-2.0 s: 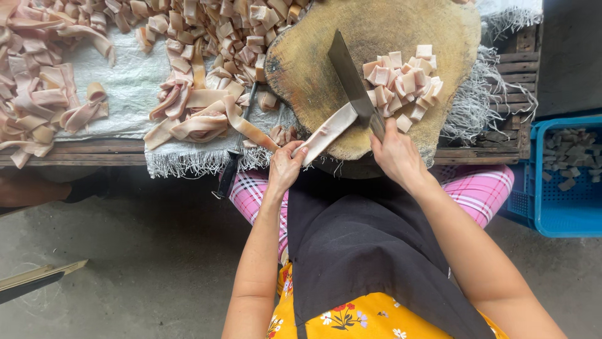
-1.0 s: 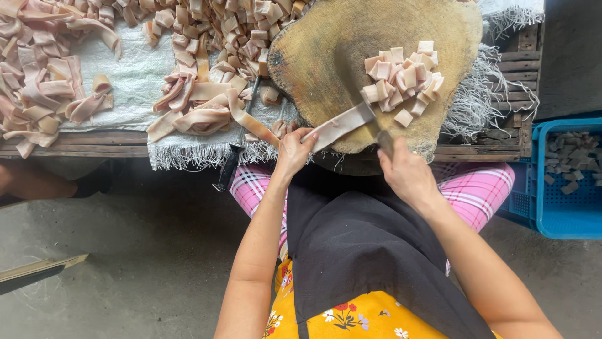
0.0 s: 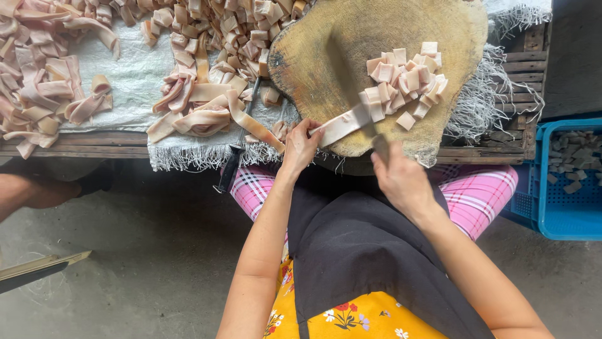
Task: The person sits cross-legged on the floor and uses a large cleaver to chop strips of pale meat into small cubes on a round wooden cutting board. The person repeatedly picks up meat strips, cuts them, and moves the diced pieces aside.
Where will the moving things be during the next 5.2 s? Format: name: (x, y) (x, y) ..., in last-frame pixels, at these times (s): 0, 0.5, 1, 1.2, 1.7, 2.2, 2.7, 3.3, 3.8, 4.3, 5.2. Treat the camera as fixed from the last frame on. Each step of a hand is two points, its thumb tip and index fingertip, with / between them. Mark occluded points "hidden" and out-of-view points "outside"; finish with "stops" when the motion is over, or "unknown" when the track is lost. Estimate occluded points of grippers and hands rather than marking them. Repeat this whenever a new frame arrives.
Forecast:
large cleaver: (352, 89) (348, 96) (345, 112) (361, 100) (349, 107) (356, 137) (408, 102) (407, 101) (374, 86) (401, 64) (394, 75)
long orange-tinged meat strip: (252, 124) (252, 124) (252, 124) (252, 124) (252, 124) (252, 124) (260, 115) (357, 123) (354, 120) stops
pile of diced meat cubes: (405, 82) (405, 82) (405, 82) (405, 82) (405, 82) (405, 82) (430, 77) (437, 77) (429, 76) stops
left hand: (321, 130)/(317, 126) (325, 125)/(323, 120) (326, 120)/(324, 117) (327, 118)/(326, 114) (330, 122)/(326, 112) (260, 131)/(252, 133) (251, 100)/(249, 99) (327, 128)/(338, 100) (325, 137)/(328, 117) (331, 126)/(330, 120) (343, 123)/(342, 113)
right hand: (373, 155)/(389, 145) (373, 159)/(387, 149) (370, 163)/(383, 152) (386, 157)/(399, 145) (376, 160)/(389, 150) (390, 182)/(400, 171) (423, 153)/(437, 157) (422, 154)/(432, 157) (392, 153)/(408, 143) (406, 144)/(421, 132) (410, 153)/(424, 141)

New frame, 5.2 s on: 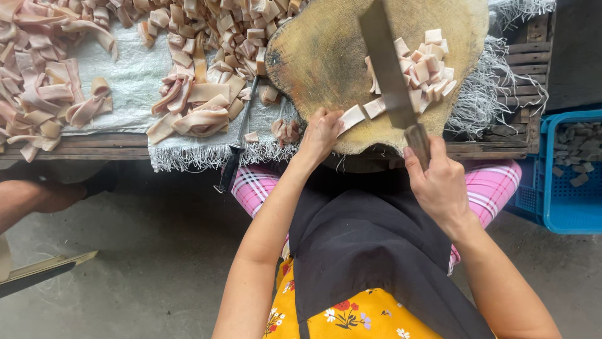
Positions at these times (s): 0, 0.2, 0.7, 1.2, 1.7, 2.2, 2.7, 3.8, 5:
large cleaver: (389, 73) (356, 99) (374, 67) (384, 65) (375, 71) (357, 94) (391, 103) (404, 88) (374, 117)
long orange-tinged meat strip: (348, 120) (347, 118) (333, 125) (338, 121) (339, 119) (325, 113) hidden hidden hidden
wide pink meat strip: (200, 119) (200, 119) (200, 119) (200, 119) (200, 119) (200, 119) (192, 123) (356, 110) (374, 111)
pile of diced meat cubes: (423, 73) (423, 73) (423, 73) (423, 73) (423, 73) (423, 73) (404, 80) (421, 73) (421, 73)
left hand: (342, 123)/(340, 112) (340, 118)/(338, 101) (312, 133)/(306, 127) (323, 126)/(322, 124) (327, 122)/(326, 119) (306, 121)/(304, 112) (211, 128)/(202, 113) (316, 112)/(318, 113) (358, 127)/(353, 128)
right hand: (407, 151)/(422, 138) (381, 163)/(398, 151) (389, 159)/(403, 145) (395, 158)/(408, 144) (394, 165)/(405, 151) (387, 169)/(397, 152) (410, 157)/(423, 154) (413, 147)/(427, 148) (394, 182)/(405, 172)

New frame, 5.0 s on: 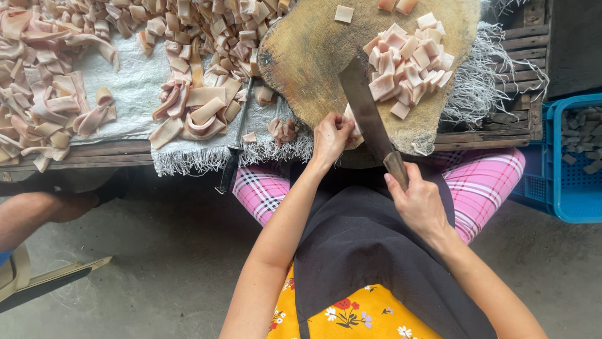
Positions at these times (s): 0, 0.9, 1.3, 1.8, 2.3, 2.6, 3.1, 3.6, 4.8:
large cleaver: (365, 111) (355, 132) (340, 112) (330, 78) (329, 81) (327, 108) (331, 115) (391, 82) (409, 84)
small pink meat scrap: (249, 137) (249, 137) (249, 137) (249, 137) (249, 137) (249, 137) (249, 137) hidden (249, 30)
left hand: (351, 123)/(346, 124) (346, 133)/(341, 125) (343, 134)/(338, 128) (313, 137)/(313, 136) (330, 144)/(327, 133) (327, 146)/(323, 139) (264, 142)/(268, 131) (249, 140)/(243, 138) (256, 48)/(258, 29)
right hand: (388, 175)/(399, 165) (381, 196)/(394, 182) (363, 171)/(378, 161) (352, 133)/(369, 125) (352, 136)/(365, 133) (357, 173)/(368, 160) (358, 170)/(371, 163) (401, 149)/(416, 139) (411, 149)/(427, 142)

